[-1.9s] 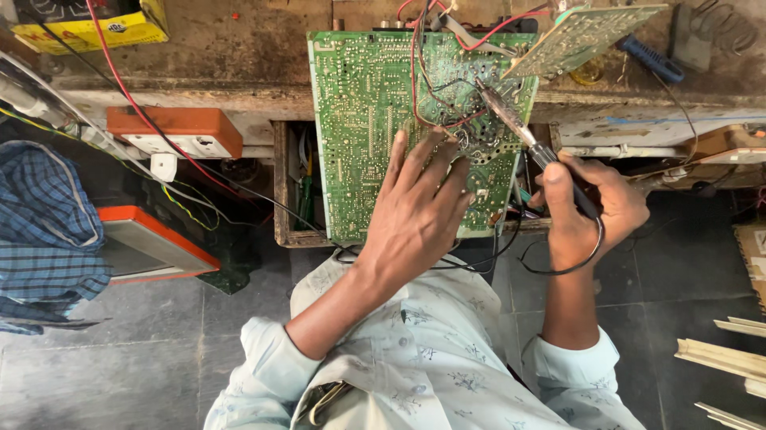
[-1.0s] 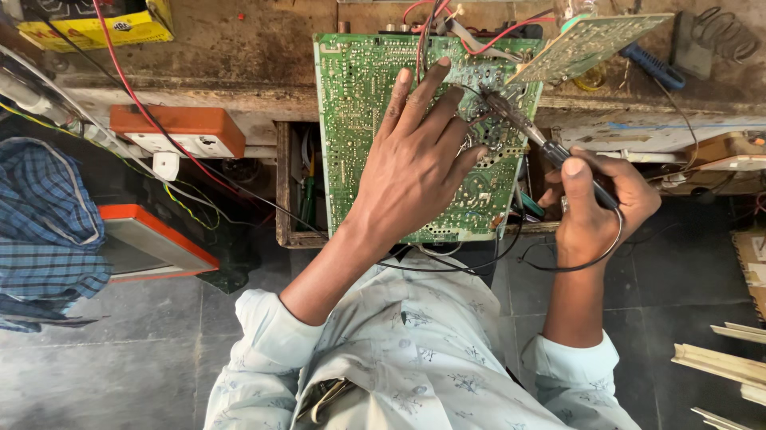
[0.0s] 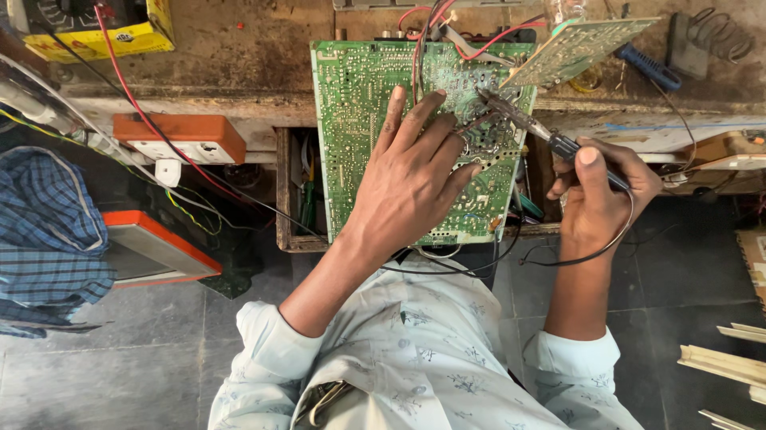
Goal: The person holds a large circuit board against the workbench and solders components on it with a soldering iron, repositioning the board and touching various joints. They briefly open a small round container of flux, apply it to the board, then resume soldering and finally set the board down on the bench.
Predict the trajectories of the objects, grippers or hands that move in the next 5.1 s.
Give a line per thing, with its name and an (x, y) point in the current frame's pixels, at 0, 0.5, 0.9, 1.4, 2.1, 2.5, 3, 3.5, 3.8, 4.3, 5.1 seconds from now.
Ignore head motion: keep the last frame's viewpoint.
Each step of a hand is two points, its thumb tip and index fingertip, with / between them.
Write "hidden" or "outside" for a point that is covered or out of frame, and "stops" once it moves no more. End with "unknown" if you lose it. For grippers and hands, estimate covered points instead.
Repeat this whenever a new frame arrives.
black-handled soldering iron: (558, 142) (553, 138) (571, 148) (600, 173) (584, 183) (583, 183) (583, 183) (585, 183) (590, 183) (583, 187) (578, 190)
left hand: (474, 167)/(456, 142) (473, 169)/(456, 139) (473, 168)/(462, 133) (468, 180)/(472, 145) (456, 183)/(466, 151) (459, 182)/(467, 152) stops
right hand: (588, 150)/(584, 143) (580, 149)/(578, 138) (618, 151)/(603, 149) (653, 174)/(636, 175) (626, 186)/(622, 186) (622, 187)/(616, 184) (625, 190)/(642, 183) (625, 186)/(639, 186) (632, 189)/(652, 185) (622, 187)/(615, 191) (613, 194)/(606, 190)

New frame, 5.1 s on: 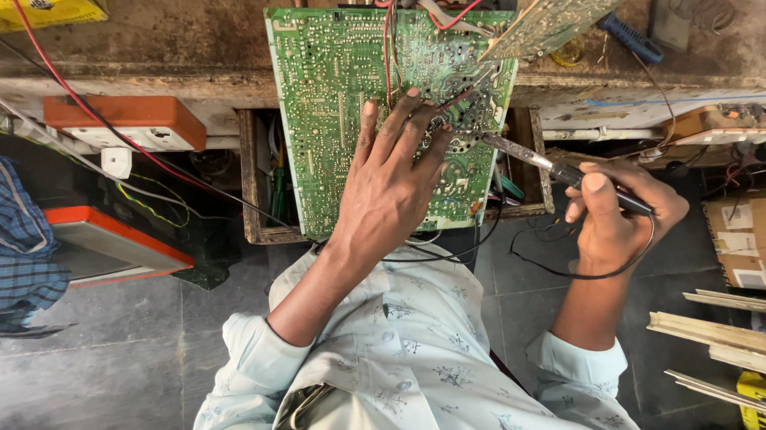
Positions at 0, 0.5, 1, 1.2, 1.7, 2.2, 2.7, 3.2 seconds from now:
black-handled soldering iron: (560, 172) (560, 177) (550, 192) (548, 194) (558, 183) (565, 168) (566, 168) (583, 169)
right hand: (597, 176)/(589, 172) (585, 186)/(585, 174) (561, 191)/(578, 179) (558, 191)/(575, 178) (580, 187)/(587, 173) (602, 167)/(594, 171) (603, 166)/(593, 170) (627, 171)/(620, 176)

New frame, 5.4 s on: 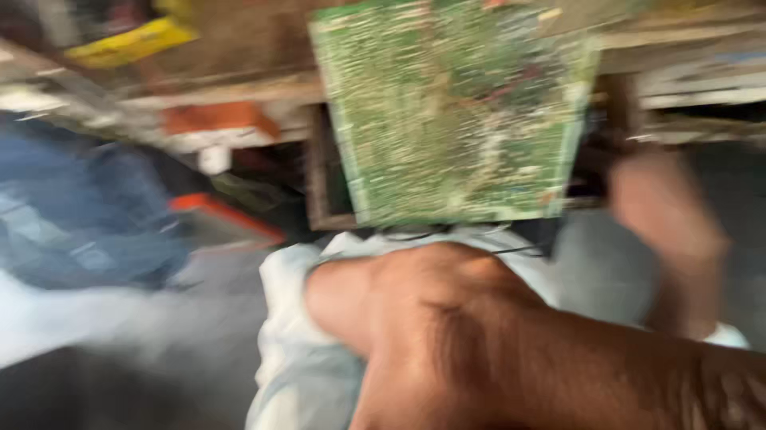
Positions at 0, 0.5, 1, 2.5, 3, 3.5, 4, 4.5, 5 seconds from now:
slim beige soldering iron: hidden (701, 151) (663, 147) (627, 128) (621, 122) (616, 116) (622, 120) (632, 110) (622, 128)
right hand: (608, 181)/(589, 160) (670, 149)/(684, 128) (636, 144)/(663, 122) (585, 123)/(594, 120) unknown

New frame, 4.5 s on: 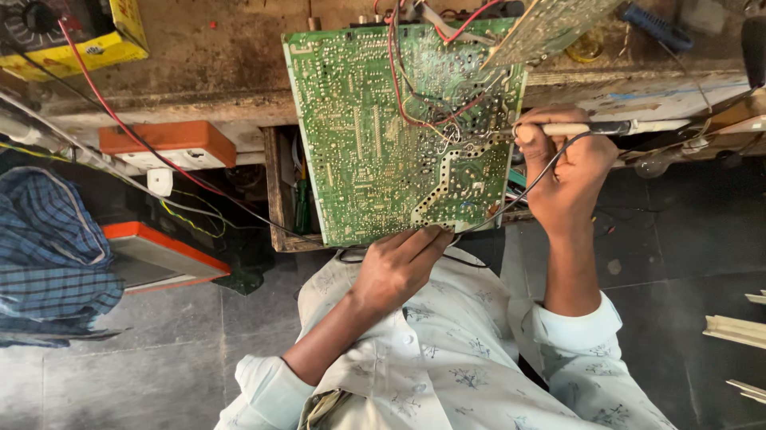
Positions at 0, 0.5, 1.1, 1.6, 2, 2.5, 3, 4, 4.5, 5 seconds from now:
slim beige soldering iron: (563, 129) (557, 144) (580, 135) (564, 132) (549, 110) (526, 110) (524, 100) (526, 187) (521, 142) (520, 172)
left hand: (424, 251)/(446, 234) (429, 251)/(450, 232) (437, 248)/(454, 234) (432, 250)/(452, 235) (430, 248)/(448, 235) (428, 251)/(446, 239) (430, 250)/(446, 240) (442, 238)/(444, 226) (416, 161)/(417, 139) (402, 130)/(428, 89)
right hand: (519, 126)/(525, 130) (525, 128)/(532, 127) (571, 141)/(567, 124) (565, 137)/(569, 122) (554, 126)/(560, 104) (526, 126)/(540, 109) (524, 120)/(540, 100) (523, 191)/(543, 179) (517, 150)/(538, 145) (513, 170)/(530, 164)

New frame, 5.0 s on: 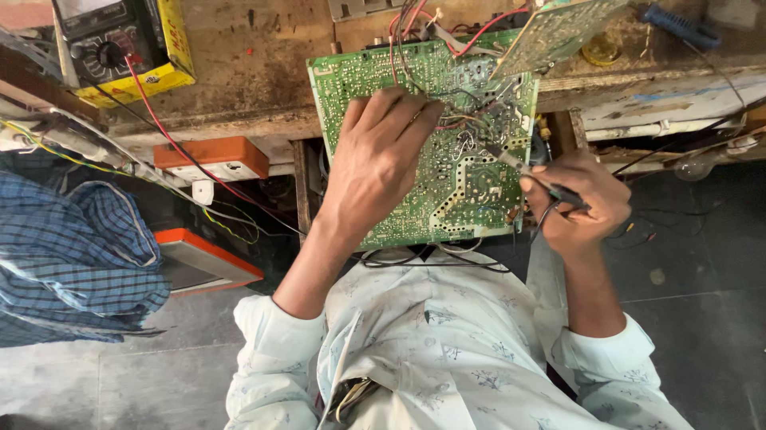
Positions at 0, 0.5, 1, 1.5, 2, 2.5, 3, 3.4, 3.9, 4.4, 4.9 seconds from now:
slim beige soldering iron: (531, 176) (537, 163) (538, 146) (534, 147) (532, 144) (536, 146) (538, 152) (545, 151) (535, 155) stops
left hand: (415, 138)/(437, 100) (414, 118)/(424, 80) (369, 224)/(323, 184) (381, 231)/(325, 191) (382, 230)/(329, 189) stops
right hand: (525, 174)/(542, 167) (532, 163)/(542, 155) (543, 149)/(545, 141) (534, 148)/(535, 138) (536, 146)/(537, 134) (538, 149)/(538, 138) (539, 151)/(538, 145) (546, 151)/(546, 144) (532, 158)/(536, 145) (528, 156)/(529, 143) (525, 159)/(531, 144)

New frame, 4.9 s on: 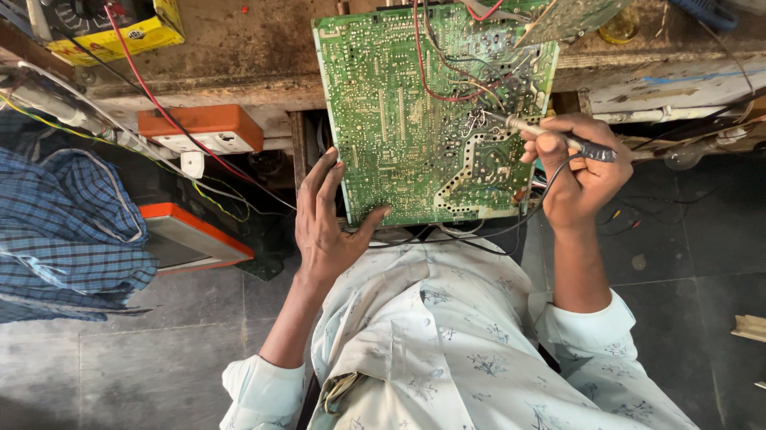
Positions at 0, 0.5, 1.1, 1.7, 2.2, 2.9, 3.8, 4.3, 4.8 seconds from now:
slim beige soldering iron: (548, 135) (545, 139) (543, 150) (531, 163) (511, 171) (500, 169) (509, 161) (522, 164) (508, 164)
right hand: (544, 136)/(549, 120) (540, 136)/(545, 126) (531, 144)/(542, 134) (519, 155)/(529, 148) (505, 172)/(512, 165) (491, 177)/(493, 164) (506, 181)/(510, 155) (521, 173)/(526, 161) (504, 169)/(508, 157)

